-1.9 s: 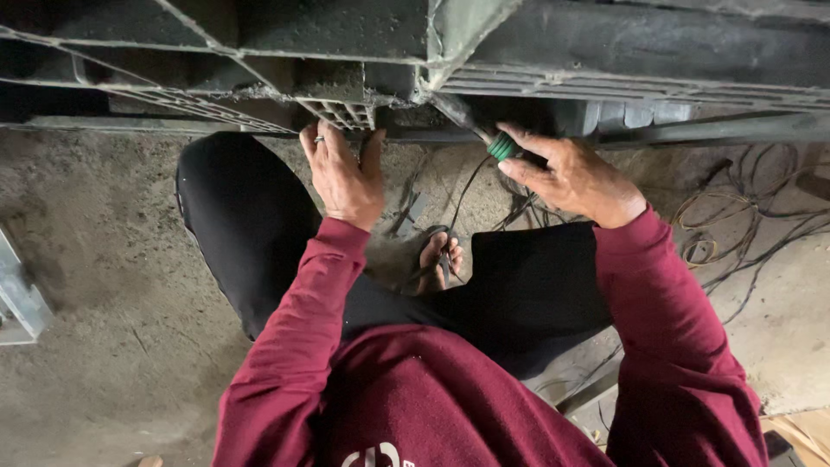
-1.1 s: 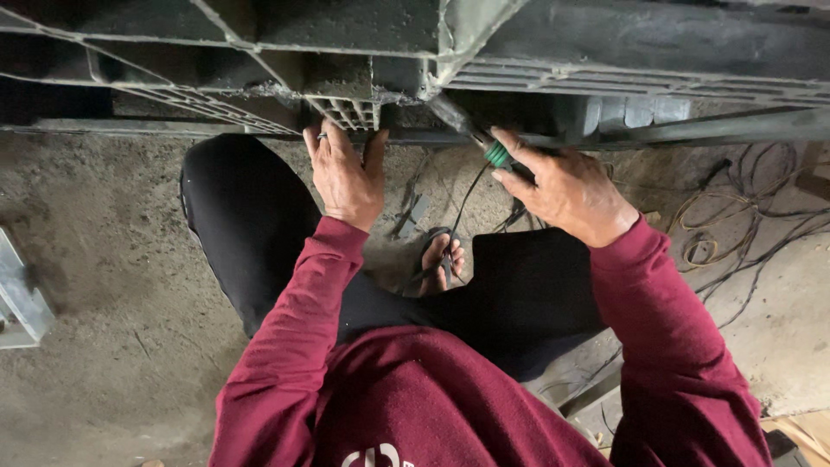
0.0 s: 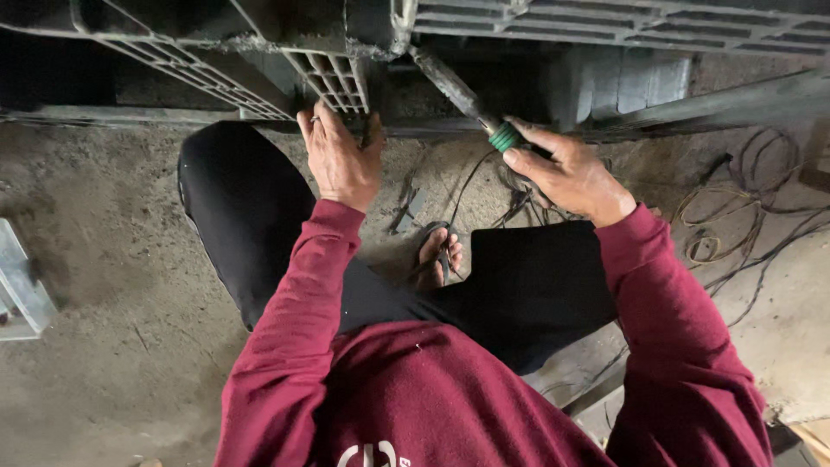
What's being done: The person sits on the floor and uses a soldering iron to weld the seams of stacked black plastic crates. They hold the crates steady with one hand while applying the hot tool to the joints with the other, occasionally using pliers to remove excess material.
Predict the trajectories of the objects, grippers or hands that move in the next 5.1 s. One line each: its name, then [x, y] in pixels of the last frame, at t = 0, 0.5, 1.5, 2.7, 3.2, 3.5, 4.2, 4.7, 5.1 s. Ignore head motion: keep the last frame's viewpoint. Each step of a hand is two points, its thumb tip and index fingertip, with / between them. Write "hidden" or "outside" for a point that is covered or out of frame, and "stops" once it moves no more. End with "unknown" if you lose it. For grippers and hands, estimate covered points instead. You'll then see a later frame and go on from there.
soldering iron with green handle: [499, 134] [494, 139] [495, 140] [437, 269] [388, 206] [368, 204] [352, 198] [370, 198] [362, 195]
left hand: [373, 117]/[333, 95] [376, 117]/[329, 90] [377, 118]/[335, 90] [424, 272]/[444, 266] [394, 241]/[405, 222] [376, 228]/[395, 221] [348, 205]/[376, 224] [376, 203]/[390, 214] [361, 205]/[380, 217]
right hand: [508, 161]/[507, 122] [506, 165]/[501, 128] [498, 166]/[496, 121] [452, 301]/[453, 256] [400, 252]/[409, 198] [390, 263]/[392, 195] [378, 104]/[397, 90] [377, 97]/[397, 76] [380, 89]/[397, 67]

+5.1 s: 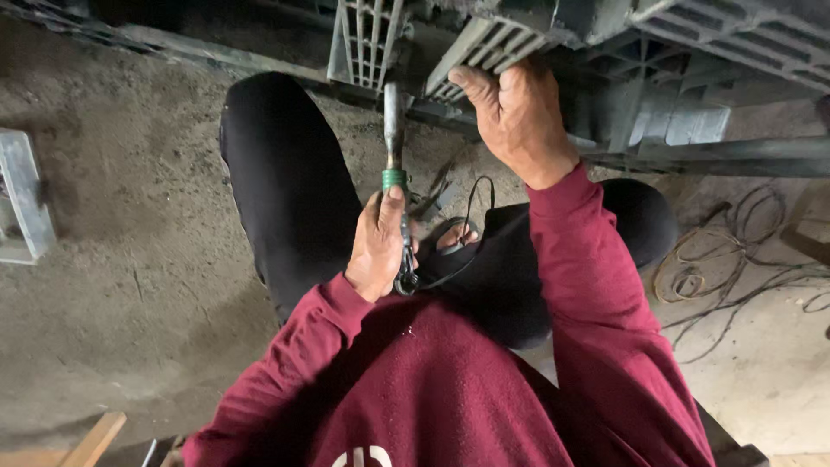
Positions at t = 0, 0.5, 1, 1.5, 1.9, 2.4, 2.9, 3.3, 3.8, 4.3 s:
left hand: [394, 188]/[406, 204] [412, 203]/[413, 217] [411, 192]/[415, 208] [413, 185]/[421, 202] [411, 188]/[418, 204] [411, 186]/[418, 198] [413, 191]/[419, 204] [408, 189]/[413, 203] [416, 196]/[419, 215] [411, 189]/[417, 202]

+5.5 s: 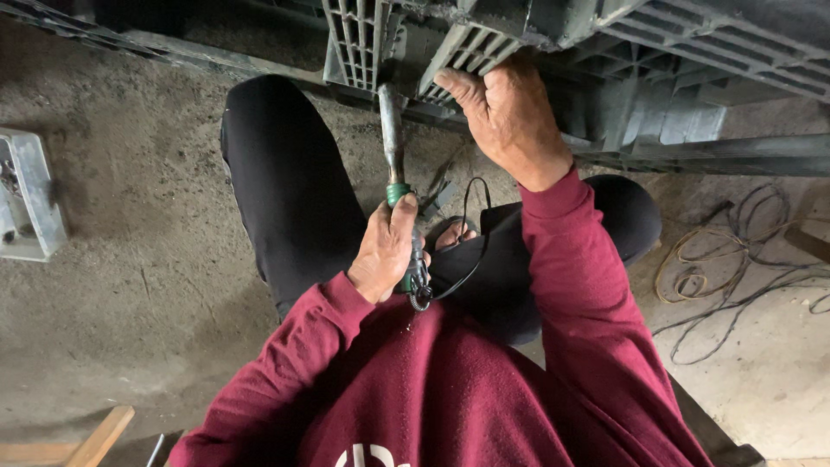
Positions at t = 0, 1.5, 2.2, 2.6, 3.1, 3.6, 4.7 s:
left hand: [410, 196]/[416, 208] [418, 206]/[406, 218] [412, 221]/[396, 223] [407, 206]/[410, 226] [401, 210]/[406, 232] [404, 209]/[407, 226] [415, 203]/[419, 220]
right hand: [440, 78]/[459, 78] [446, 71]/[465, 79] [443, 68]/[461, 60] [449, 74]/[460, 66] [448, 76]/[464, 65] [448, 75]/[457, 58] [452, 91]/[485, 76]

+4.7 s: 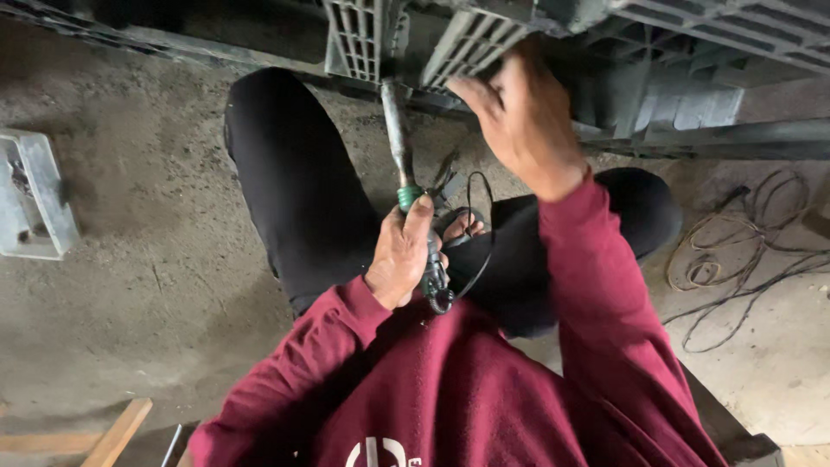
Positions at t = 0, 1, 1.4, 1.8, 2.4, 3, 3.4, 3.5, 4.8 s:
soldering iron with green handle: [409, 192] [423, 200] [413, 202] [409, 195] [378, 209] [374, 191] [369, 193] [369, 190] [390, 205]
left hand: [425, 198]/[428, 216] [359, 103]/[317, 62] [347, 82]/[310, 55] [353, 94]/[317, 70] [346, 111]/[328, 77] [337, 98]/[312, 67] [336, 97]/[326, 55] [336, 95]/[319, 37] [341, 91]/[297, 53]
right hand: [460, 86]/[494, 69] [425, 233]/[432, 218] [416, 226]/[415, 218] [413, 220]/[409, 216] [379, 226]/[378, 222] [370, 212]/[399, 191] [366, 213]/[398, 188] [367, 213]/[396, 189] [377, 231]/[413, 196]

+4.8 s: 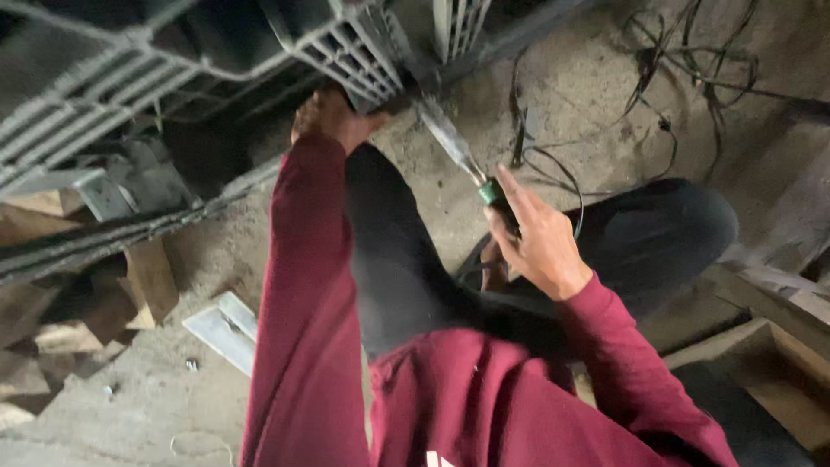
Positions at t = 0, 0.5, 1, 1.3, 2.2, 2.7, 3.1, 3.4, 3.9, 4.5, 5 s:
soldering iron with green handle: [486, 187] [477, 185] [477, 184] [476, 185] [477, 187] [473, 200] [473, 199] [476, 193] [479, 191] [483, 190] [487, 190]
left hand: [384, 117]/[336, 114] [387, 99]/[303, 59] [396, 102]/[364, 59] [388, 99]/[371, 60] [396, 98]/[376, 64] [392, 102]/[368, 52] [393, 101]/[369, 54] [387, 96]/[356, 56] [376, 65]/[388, 56] [377, 69]/[392, 57] [376, 73]/[394, 63]
right hand: [490, 217]/[501, 165] [483, 216]/[506, 161] [482, 208]/[500, 168] [481, 209]/[498, 169] [478, 210]/[495, 176] [477, 224]/[491, 196] [473, 223]/[491, 193] [476, 218]/[494, 181] [480, 213]/[497, 177] [486, 212]/[496, 179] [490, 210]/[502, 174]

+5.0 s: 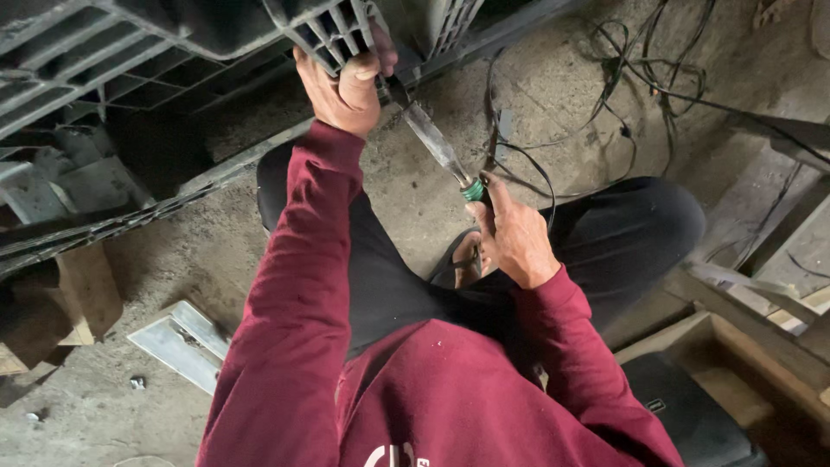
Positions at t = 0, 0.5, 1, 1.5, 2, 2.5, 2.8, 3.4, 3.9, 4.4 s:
soldering iron with green handle: [471, 187] [471, 186] [471, 187] [489, 173] [488, 168] [496, 189] [489, 180] [496, 200] [321, 221] [147, 176]
left hand: [370, 57]/[386, 50] [355, 54]/[375, 50] [353, 72]/[374, 46] [357, 47]/[375, 52] [368, 112]/[320, 75] [374, 104]/[317, 67] [376, 111]/[319, 69] [352, 109]/[314, 68] [106, 213]/[110, 212] [113, 187]/[138, 185]
right hand: [474, 207]/[486, 171] [476, 207]/[488, 173] [476, 207]/[489, 173] [497, 193]/[506, 164] [496, 187]/[506, 161] [501, 215]/[511, 184] [496, 204]/[506, 174] [508, 218]/[505, 232] [341, 253]/[340, 222] [165, 200]/[152, 152]

